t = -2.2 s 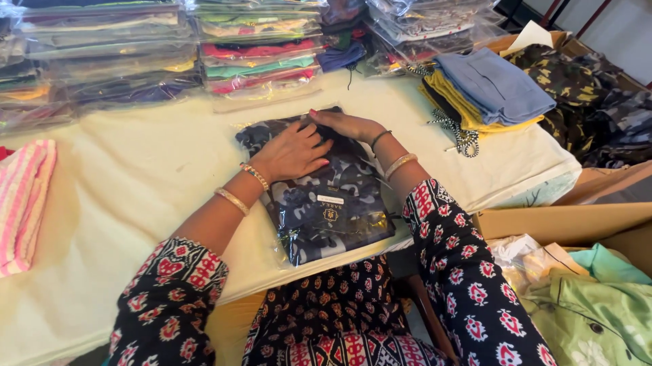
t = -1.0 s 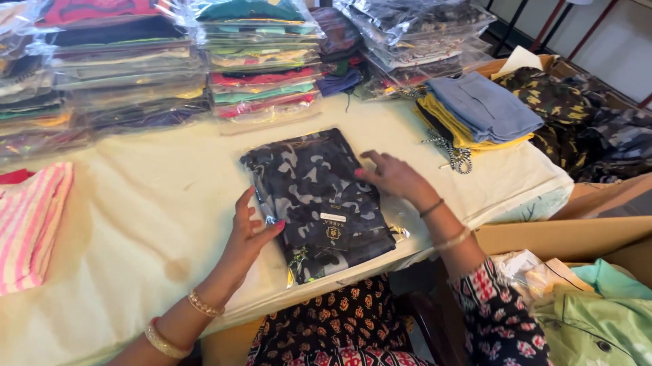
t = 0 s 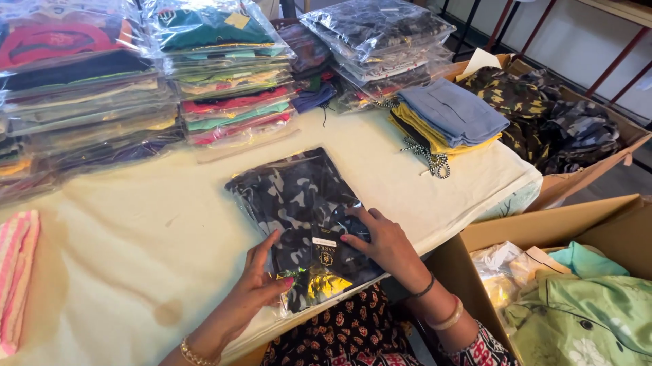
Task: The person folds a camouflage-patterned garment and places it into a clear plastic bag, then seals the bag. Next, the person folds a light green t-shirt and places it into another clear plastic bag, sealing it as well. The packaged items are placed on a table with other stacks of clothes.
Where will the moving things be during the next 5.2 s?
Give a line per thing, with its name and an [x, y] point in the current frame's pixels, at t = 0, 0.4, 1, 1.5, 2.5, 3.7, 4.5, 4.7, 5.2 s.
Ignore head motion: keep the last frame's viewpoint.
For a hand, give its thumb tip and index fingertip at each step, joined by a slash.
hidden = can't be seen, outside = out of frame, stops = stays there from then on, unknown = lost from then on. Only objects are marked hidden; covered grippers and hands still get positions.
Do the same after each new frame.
camouflage garment in clear plastic bag: [304, 226] [315, 220] outside [377, 18] hidden hidden hidden hidden hidden
lime green button shirt: [589, 321] [589, 321] [589, 321] [589, 321] [608, 323] [523, 312] [492, 303] stops
left hand: [289, 279]/[280, 231] [296, 263]/[286, 201] [357, 12]/outside [366, 33]/[355, 18] [362, 206]/[380, 183] stops
right hand: [343, 237]/[350, 210] [353, 224]/[345, 200] outside [429, 5]/outside [581, 327]/[618, 323] [555, 297]/[558, 303] [568, 274]/[581, 283] [561, 271]/[606, 280] [570, 269]/[591, 259]

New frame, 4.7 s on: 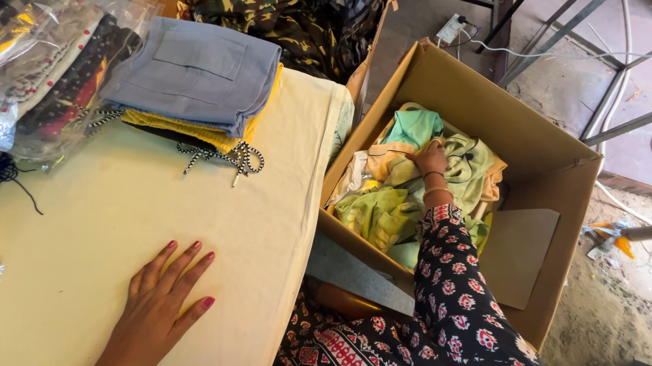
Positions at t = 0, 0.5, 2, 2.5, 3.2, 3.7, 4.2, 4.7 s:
mint green printed t-shirt: [414, 128] [414, 130] outside outside outside outside outside outside
left hand: [209, 301]/[207, 255] [209, 296]/[207, 251] outside outside outside unknown
right hand: [407, 153]/[435, 141] [413, 150]/[421, 132] outside [219, 332]/[181, 300] [155, 280]/[100, 259] [107, 161]/[79, 165] [233, 347]/[187, 330] [155, 257]/[133, 242]

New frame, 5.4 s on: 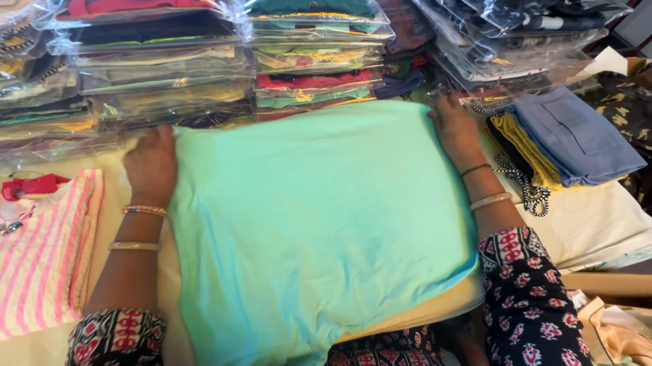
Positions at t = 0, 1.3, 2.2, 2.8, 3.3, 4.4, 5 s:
mint green printed t-shirt: [321, 219] [328, 227] [332, 225] [333, 237] [336, 238] [341, 239] [327, 233]
left hand: [174, 139]/[165, 137] [296, 196]/[296, 161] [215, 236]/[214, 202] [241, 300]/[249, 262] [215, 364]/[214, 357] [203, 203]/[189, 194] [215, 138]/[210, 125]
right hand: [429, 113]/[437, 107] [385, 161]/[376, 135] [479, 223]/[479, 207] [478, 295]/[464, 257] [511, 287]/[504, 271] [452, 175]/[459, 156] [427, 131]/[430, 115]

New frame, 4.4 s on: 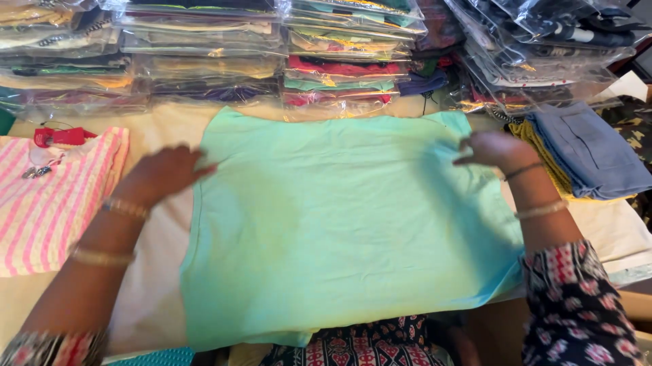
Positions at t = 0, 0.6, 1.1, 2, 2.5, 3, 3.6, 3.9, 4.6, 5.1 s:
mint green printed t-shirt: [341, 219] [328, 213] [330, 218] [332, 214] [341, 211] [333, 216] [332, 214] [325, 213] [344, 224] [351, 238]
left hand: [213, 169]/[200, 160] [229, 110]/[226, 97] [236, 118]/[237, 113] [257, 106]/[248, 75] [303, 161]/[306, 127] [228, 134]/[209, 113] [221, 126]/[212, 117] [225, 131]/[220, 104] [210, 148]/[227, 136] [214, 174]/[212, 169]
right hand: [454, 168]/[462, 152] [433, 124]/[438, 109] [420, 123]/[429, 110] [450, 111]/[443, 91] [370, 146]/[365, 118] [406, 129]/[399, 106] [414, 123]/[407, 104] [417, 118]/[407, 102] [470, 151]/[472, 142] [470, 182]/[467, 177]

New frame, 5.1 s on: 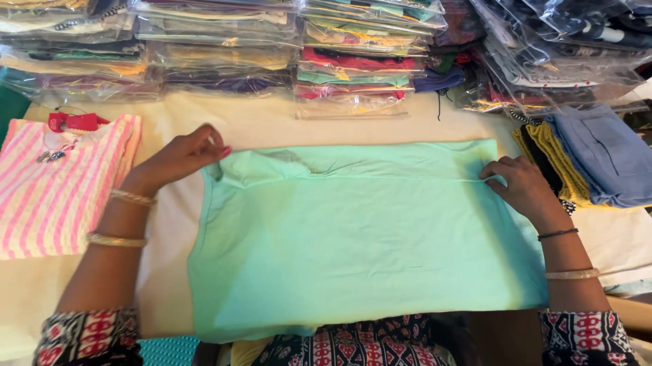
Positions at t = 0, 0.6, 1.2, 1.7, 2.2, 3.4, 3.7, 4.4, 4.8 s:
mint green printed t-shirt: [362, 234] [362, 234] [349, 232] [354, 233] [354, 228] [351, 221] [347, 224] [347, 224] [354, 229]
left hand: [228, 161]/[226, 156] [252, 157]/[250, 147] [236, 207]/[245, 197] [214, 164]/[208, 149] [199, 129]/[198, 132] [293, 169]/[300, 136] [269, 174]/[280, 139] [265, 182]/[278, 142] [239, 181]/[246, 134]
right hand: [488, 184]/[485, 178] [501, 183]/[499, 175] [476, 144]/[481, 140] [473, 141]/[477, 135] [480, 134]/[482, 131] [469, 138]/[466, 126] [480, 137]/[475, 130] [485, 128]/[476, 118] [472, 143]/[474, 121]

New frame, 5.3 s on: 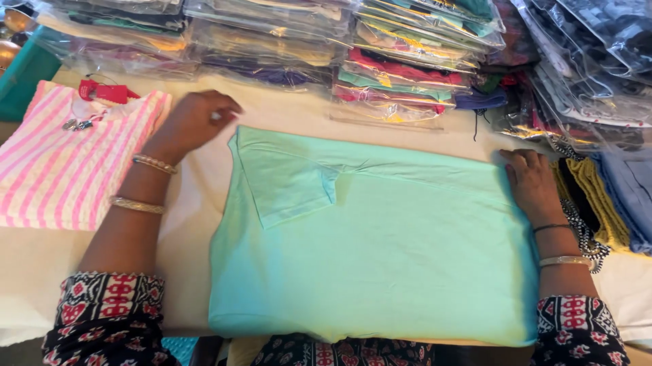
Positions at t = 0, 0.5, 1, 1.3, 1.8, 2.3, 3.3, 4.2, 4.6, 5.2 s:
left hand: [226, 115]/[235, 106] [261, 144]/[271, 136] [262, 163]/[274, 155] [258, 159]/[275, 152] [267, 153]/[277, 139] [301, 169]/[299, 154] [243, 291]/[260, 251] [195, 305]/[244, 279] [218, 316]/[231, 305] [193, 318]/[236, 309]
right hand: [506, 168]/[499, 152] [452, 175]/[440, 156] [330, 203]/[321, 195] [334, 184]/[342, 180] [335, 197]/[348, 196] [329, 191]/[345, 190] [436, 357]/[413, 300] [553, 360]/[551, 330] [576, 350]/[573, 336] [575, 350]/[576, 318]

